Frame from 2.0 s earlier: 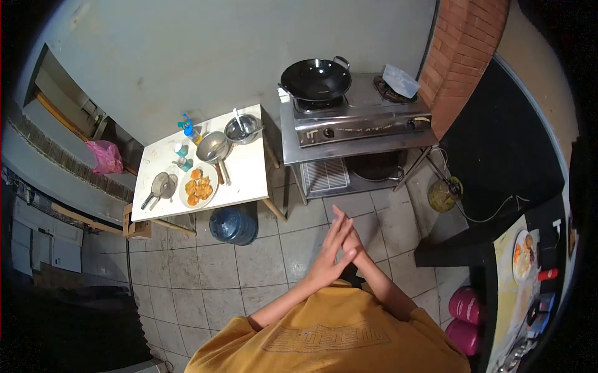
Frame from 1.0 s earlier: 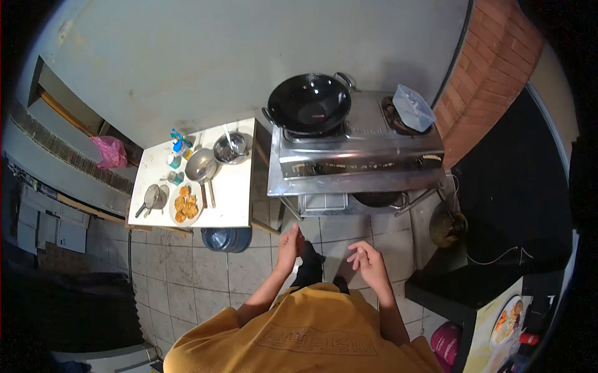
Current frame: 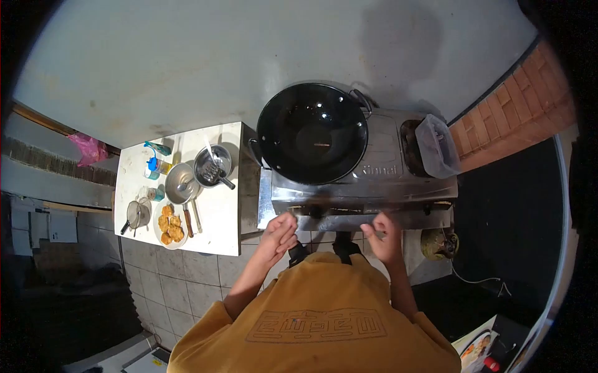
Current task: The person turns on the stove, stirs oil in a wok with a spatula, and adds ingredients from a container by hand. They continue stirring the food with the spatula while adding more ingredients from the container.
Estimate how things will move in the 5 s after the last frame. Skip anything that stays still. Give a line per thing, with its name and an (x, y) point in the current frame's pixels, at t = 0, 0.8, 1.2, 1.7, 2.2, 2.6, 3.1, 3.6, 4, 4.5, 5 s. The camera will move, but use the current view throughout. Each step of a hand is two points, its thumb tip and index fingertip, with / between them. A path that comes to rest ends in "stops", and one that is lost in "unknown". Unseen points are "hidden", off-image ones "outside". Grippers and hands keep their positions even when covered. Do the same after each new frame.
left hand: (291, 219)/(292, 229) (316, 256)/(301, 273) (317, 251)/(304, 270) (321, 253)/(308, 272) unknown
right hand: (364, 226)/(382, 230) (452, 241)/(463, 249) (453, 222)/(465, 228) (456, 222)/(467, 232) (453, 222)/(465, 232) (454, 220)/(466, 229) (450, 217)/(462, 226) (407, 199)/(414, 205) (367, 213)/(373, 214) (323, 237)/(326, 236) (279, 251)/(286, 249)

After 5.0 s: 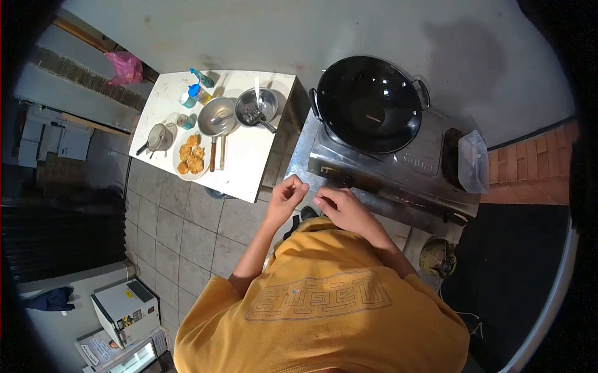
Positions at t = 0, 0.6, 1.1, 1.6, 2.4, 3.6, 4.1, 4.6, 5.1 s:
slotted metal spatula with grey handle: (259, 119) (259, 119) (259, 119) (259, 119) (261, 122) (340, 119) (382, 116) (403, 107) (405, 108)
left hand: (308, 185)/(300, 195) (352, 181)/(347, 185) (364, 181)/(362, 181) (358, 175)/(365, 137) (267, 124)/(277, 129) (348, 172)/(356, 176) (377, 181)/(381, 186) (359, 174)/(364, 179) (360, 175)/(363, 179)
right hand: (318, 200)/(323, 201) (358, 187)/(359, 185) (371, 181)/(371, 179) (378, 158)/(374, 161) (347, 192)/(345, 197) (358, 169)/(345, 151) (388, 151)/(395, 149) (417, 124)/(418, 127) (416, 127)/(417, 129)

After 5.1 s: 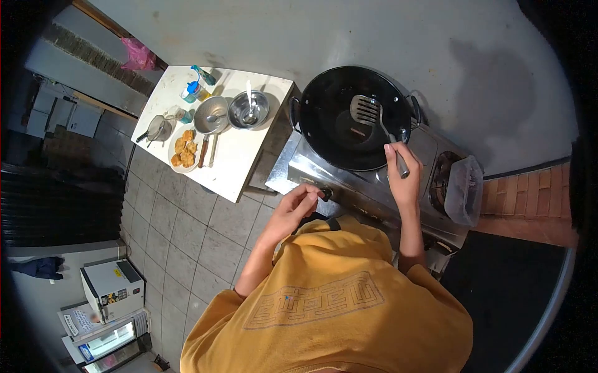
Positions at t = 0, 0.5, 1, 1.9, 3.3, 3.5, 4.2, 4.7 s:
slotted metal spatula with grey handle: (381, 125) (384, 127) (384, 128) (380, 131) (385, 132) (382, 131) (382, 133) (381, 141)
left hand: (317, 193)/(323, 197) (312, 196)/(320, 198) (312, 196)/(319, 199) (311, 196)/(319, 200) (313, 194)/(321, 198) (313, 194)/(320, 197) (233, 185)/(235, 159) (107, 286)/(97, 212)
right hand: (389, 147)/(392, 150) (389, 144)/(392, 146) (389, 144)/(392, 147) (386, 148)/(390, 150) (391, 145)/(395, 148) (398, 140)/(396, 150) (402, 138)/(395, 148) (407, 144)/(398, 156)

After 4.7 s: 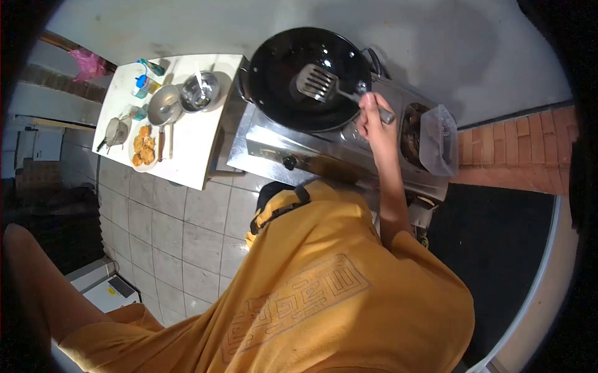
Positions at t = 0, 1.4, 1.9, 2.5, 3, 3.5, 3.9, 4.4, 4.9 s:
slotted metal spatula with grey handle: (337, 91) (341, 76) (315, 83) (315, 96) (297, 96) (265, 87) (275, 74) (273, 60) (275, 64)
right hand: (368, 94)/(360, 108) (369, 92)/(362, 101) (321, 118)/(324, 104) (307, 138)/(303, 112) (297, 150)/(287, 113) (456, 157)/(451, 153) (459, 176)/(457, 181) (457, 168)/(451, 169) (447, 161)/(453, 162)

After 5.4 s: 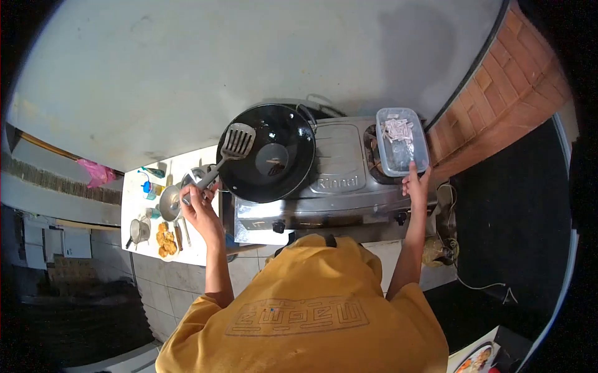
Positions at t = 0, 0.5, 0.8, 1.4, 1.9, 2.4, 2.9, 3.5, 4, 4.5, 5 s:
slotted metal spatula with grey handle: (223, 160) (216, 156) (212, 154) (201, 155) (205, 171) (206, 178) (207, 177) (203, 183) (210, 179) (214, 167) (210, 164)
clear plastic food container: (402, 142) (398, 141) stops
left hand: (191, 190)/(195, 188) (190, 178)/(195, 178) (194, 173)/(199, 173) (193, 172)/(197, 175) (192, 182)/(199, 185) (193, 188)/(201, 191) (191, 190)/(198, 194) (185, 196)/(193, 201) (190, 191)/(199, 197) (197, 175)/(203, 181) (203, 165)/(208, 172)
right hand: (412, 162)/(424, 163) (428, 173)/(436, 168) (399, 161)/(399, 156) (362, 147)/(359, 147) (355, 152)/(351, 150) (321, 223)/(317, 222) (310, 258)/(302, 255) (308, 268)/(303, 266) (306, 270)/(303, 268) (302, 248)/(303, 247) (331, 213)/(329, 215)

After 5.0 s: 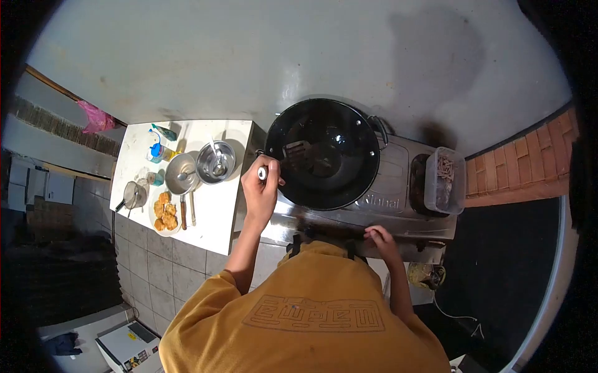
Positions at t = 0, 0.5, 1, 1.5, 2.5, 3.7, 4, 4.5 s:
slotted metal spatula with grey handle: (284, 161) (287, 164) (292, 165) (296, 170) (298, 167) (278, 172) (282, 166) (281, 172)
left hand: (275, 161)/(278, 170) (268, 154)/(274, 165) (269, 162)/(275, 170) (272, 171)/(277, 178) (269, 167)/(276, 173) (250, 176)/(258, 183) (284, 183)/(281, 182) (282, 188)/(280, 189)
right hand: (373, 232)/(368, 232) (403, 213)/(395, 210) (440, 207)/(433, 209) (437, 213)/(430, 215) (439, 183)/(443, 182) (440, 175)/(443, 172) (447, 181)/(452, 179) (438, 200)/(441, 200)

